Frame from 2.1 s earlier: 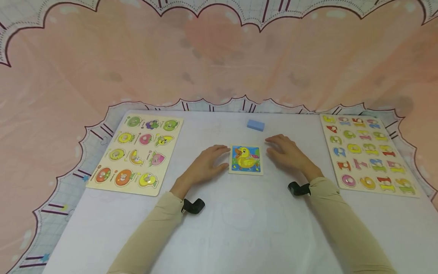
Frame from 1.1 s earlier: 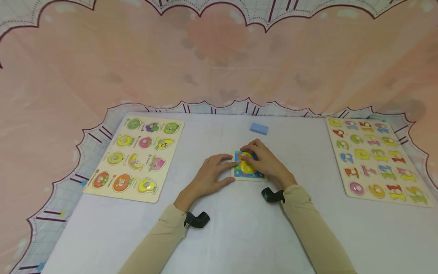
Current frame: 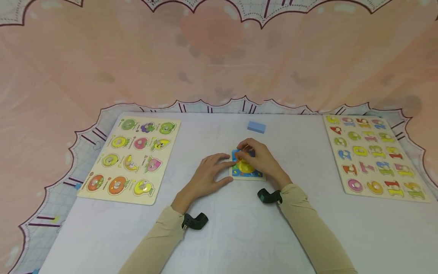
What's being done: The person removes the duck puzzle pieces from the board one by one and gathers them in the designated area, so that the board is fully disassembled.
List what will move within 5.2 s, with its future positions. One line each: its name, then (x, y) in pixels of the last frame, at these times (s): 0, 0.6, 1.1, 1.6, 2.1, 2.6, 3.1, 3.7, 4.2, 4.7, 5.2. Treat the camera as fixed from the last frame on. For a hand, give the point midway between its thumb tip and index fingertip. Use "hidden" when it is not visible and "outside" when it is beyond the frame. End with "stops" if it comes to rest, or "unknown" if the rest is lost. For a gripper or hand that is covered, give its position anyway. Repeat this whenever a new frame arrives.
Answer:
blue puzzle piece with orange duck beak: (236, 155) (245, 151) (260, 147) (271, 146) stops
left hand: (229, 171) (230, 171) (230, 171) (231, 171) (231, 172) (230, 171) (231, 171) (240, 178) stops
right hand: (233, 151) (242, 147) (258, 142) (270, 141) (271, 142) (272, 140) (261, 140) (237, 153) (238, 154) (238, 154) (237, 150)

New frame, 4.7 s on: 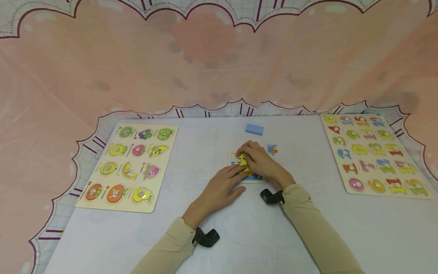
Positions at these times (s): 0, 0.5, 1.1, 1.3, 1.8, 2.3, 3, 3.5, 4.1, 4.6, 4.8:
puzzle piece with yellow duck head: (243, 158) (244, 154) (252, 152) (257, 151) (269, 150) (283, 148) (286, 148) stops
right hand: (237, 157) (235, 153) (245, 150) (249, 149) (261, 145) (274, 143) (278, 144) (279, 145) (267, 144) (248, 158) (249, 158)

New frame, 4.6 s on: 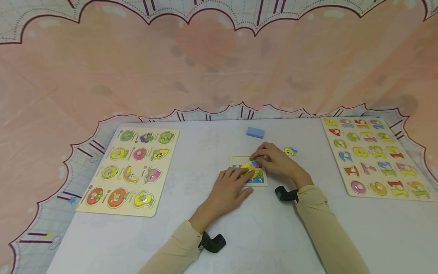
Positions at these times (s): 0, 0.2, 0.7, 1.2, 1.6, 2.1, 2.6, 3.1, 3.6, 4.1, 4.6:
blue and green corner puzzle piece: (255, 161) (256, 162) (256, 158) (260, 156) (273, 151) (289, 146) (303, 145) (304, 148) (303, 150) stops
left hand: (249, 181) (251, 179) (251, 179) (250, 179) (250, 179) (250, 179) (250, 179) (250, 179) (234, 166) stops
right hand: (249, 161) (250, 161) (248, 157) (252, 158) (264, 153) (279, 147) (293, 144) (296, 145) (296, 145) (291, 139) (262, 150)

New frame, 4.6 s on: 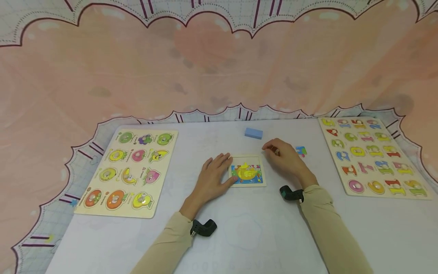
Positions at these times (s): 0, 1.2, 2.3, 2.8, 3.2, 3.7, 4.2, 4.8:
blue and yellow duck chest puzzle piece: (236, 170) (236, 171) (237, 171) (239, 169) (245, 169) (253, 166) (260, 165) (271, 164)
right hand: (260, 150) (232, 168) (231, 168) (234, 167) (239, 166) (248, 163) (254, 161) (264, 160)

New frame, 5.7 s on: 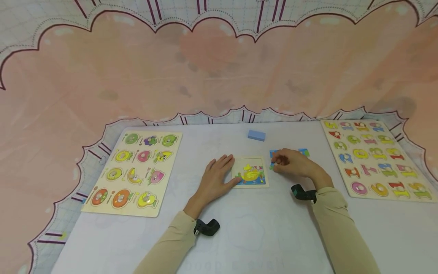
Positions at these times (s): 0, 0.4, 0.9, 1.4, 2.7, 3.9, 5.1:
yellow duck body puzzle piece: (249, 172) (249, 172) (249, 172) (249, 172) (250, 170) (251, 168) (271, 162)
right hand: (269, 165) (270, 164) (260, 158) (258, 162) (247, 167) (246, 162) (266, 156)

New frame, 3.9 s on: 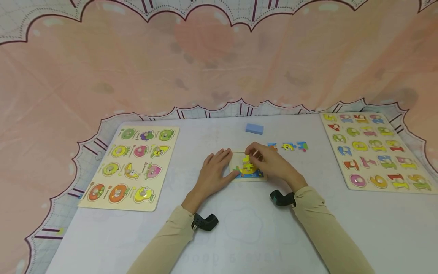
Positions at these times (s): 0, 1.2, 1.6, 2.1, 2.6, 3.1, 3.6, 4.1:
yellow duck body puzzle piece: (248, 162) (269, 156) (275, 156) (282, 156) (290, 156) stops
right hand: (243, 157) (264, 150) (271, 149) (278, 149) (285, 150) stops

